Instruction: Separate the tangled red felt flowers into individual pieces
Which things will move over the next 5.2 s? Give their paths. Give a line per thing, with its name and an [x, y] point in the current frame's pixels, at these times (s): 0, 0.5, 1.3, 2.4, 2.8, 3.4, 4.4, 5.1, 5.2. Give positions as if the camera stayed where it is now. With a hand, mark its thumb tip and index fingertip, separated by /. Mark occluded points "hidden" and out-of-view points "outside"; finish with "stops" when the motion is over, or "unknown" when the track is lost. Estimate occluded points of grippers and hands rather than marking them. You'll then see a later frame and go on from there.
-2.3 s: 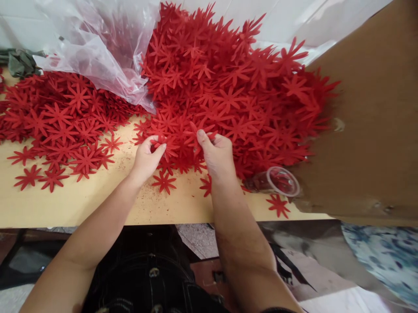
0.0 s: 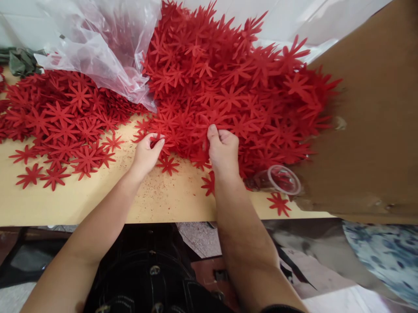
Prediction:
red felt flower: [213, 118] [176, 129] hidden hidden hidden hidden hidden hidden hidden
small stack of red felt flowers: hidden hidden hidden hidden hidden [202, 129] [205, 124] [209, 122] [209, 121]
left hand: [163, 140]/[164, 138] [176, 143]/[176, 140] [169, 138]/[167, 138] [170, 142]/[169, 143] stops
right hand: [211, 123]/[210, 143] [177, 142]/[174, 151] unknown

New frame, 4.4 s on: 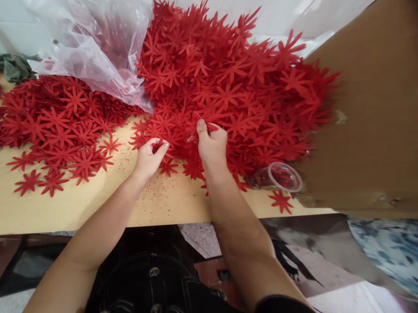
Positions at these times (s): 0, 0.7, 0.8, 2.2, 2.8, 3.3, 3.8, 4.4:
small stack of red felt flowers: [201, 124] [206, 122] [206, 121] [213, 113] [209, 112] [180, 123] [170, 128] [184, 120]
left hand: [167, 144]/[167, 146] [168, 145]/[168, 147] [168, 145]/[167, 147] [168, 146]/[168, 148] [166, 149]/[168, 149] [173, 146]/[169, 141] [170, 141]/[164, 143] [174, 118]/[173, 117]
right hand: [200, 118]/[197, 135] [200, 118]/[194, 128] [195, 122]/[197, 121] [197, 122]/[194, 132] [195, 123]/[191, 134] [173, 132]/[175, 150] [175, 143]/[176, 135] [193, 125]/[197, 119]

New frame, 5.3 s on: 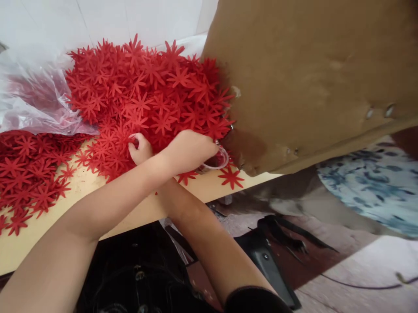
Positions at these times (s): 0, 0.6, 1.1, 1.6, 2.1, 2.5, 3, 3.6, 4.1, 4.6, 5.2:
small stack of red felt flowers: hidden hidden hidden [134, 141] [131, 143] [137, 131] [143, 127] [127, 137] [121, 142] [121, 144] [121, 147]
left hand: [204, 149]/[204, 157] [222, 157]/[221, 168] [145, 130]/[142, 119] [128, 143]/[127, 147] [132, 149]/[128, 151] [131, 154]/[129, 151] [116, 146]/[115, 145] [120, 145]/[119, 154] [123, 146]/[125, 152] [120, 146]/[122, 158] [122, 147]/[121, 151]
right hand: [130, 145]/[128, 140] [130, 146]/[129, 141] [136, 136]/[133, 140] [126, 141]/[132, 138] [134, 137]/[137, 141] [140, 133]/[144, 144] [149, 128]/[154, 134] [127, 142]/[133, 133] [126, 143]/[128, 144] [128, 146]/[132, 133] [124, 147]/[129, 146]

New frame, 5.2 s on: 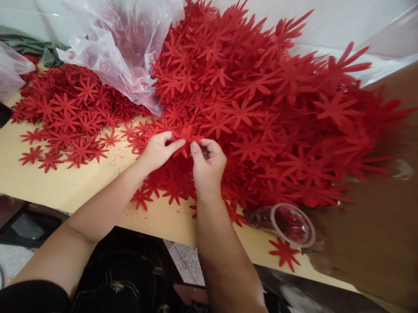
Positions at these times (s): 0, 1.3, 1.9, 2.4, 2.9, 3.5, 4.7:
small stack of red felt flowers: [187, 139] [184, 136] [182, 138] [182, 140] [190, 141] [191, 141] [195, 144]
left hand: [188, 141]/[181, 143] [178, 137]/[177, 135] [181, 138]/[183, 131] [184, 139]/[183, 130] [185, 143]/[184, 139] [186, 140]/[180, 147] [165, 124]/[163, 123]
right hand: [194, 142]/[196, 143] [225, 139]/[228, 142] [187, 145]/[193, 135] [186, 145]/[188, 142] [185, 147]/[195, 145] [191, 143]/[193, 147] [195, 143]/[197, 148]

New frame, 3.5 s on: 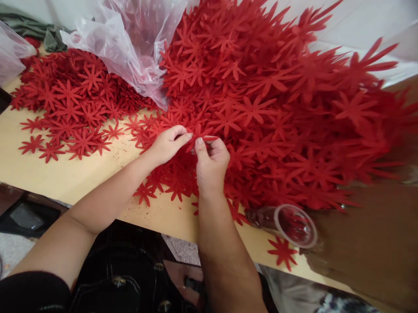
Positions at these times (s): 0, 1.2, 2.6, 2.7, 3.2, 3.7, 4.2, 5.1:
small stack of red felt flowers: hidden hidden hidden hidden hidden [182, 159] [200, 136] [205, 138]
left hand: [192, 135]/[186, 142] [171, 117]/[169, 117] [191, 133]/[187, 117] [198, 143]/[198, 135] [171, 121]/[170, 120] [165, 128]/[176, 123] [193, 139]/[195, 133] [193, 139]/[192, 134]
right hand: [199, 138]/[199, 142] [203, 138]/[204, 144] [206, 138]/[206, 153] [207, 137]/[204, 151] [201, 139]/[207, 144] [174, 163]/[177, 155] [201, 143]/[203, 142] [209, 138]/[209, 144]

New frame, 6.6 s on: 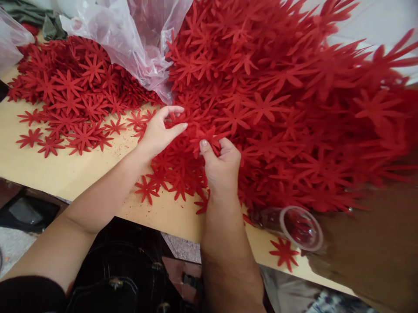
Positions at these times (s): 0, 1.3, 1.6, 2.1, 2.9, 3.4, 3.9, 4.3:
small stack of red felt flowers: [205, 138] [189, 142] [206, 140] [214, 136] [203, 135] [217, 133] [227, 131] [225, 129]
red felt flower: hidden [184, 113] [190, 120] [197, 142] [194, 140] [201, 139] [199, 135] [196, 137]
left hand: [184, 122]/[183, 113] [184, 113]/[178, 119] [194, 118]/[183, 132] [206, 136]/[193, 146] [209, 132]/[193, 144] [207, 137]/[198, 144] [201, 134]/[192, 141] [207, 133]/[193, 144]
right hand: [202, 139]/[202, 144] [194, 141]/[198, 145] [211, 135]/[218, 133] [219, 134]/[215, 140] [202, 138]/[204, 139] [224, 134]/[225, 140] [226, 137]/[236, 122] [204, 137]/[202, 137]

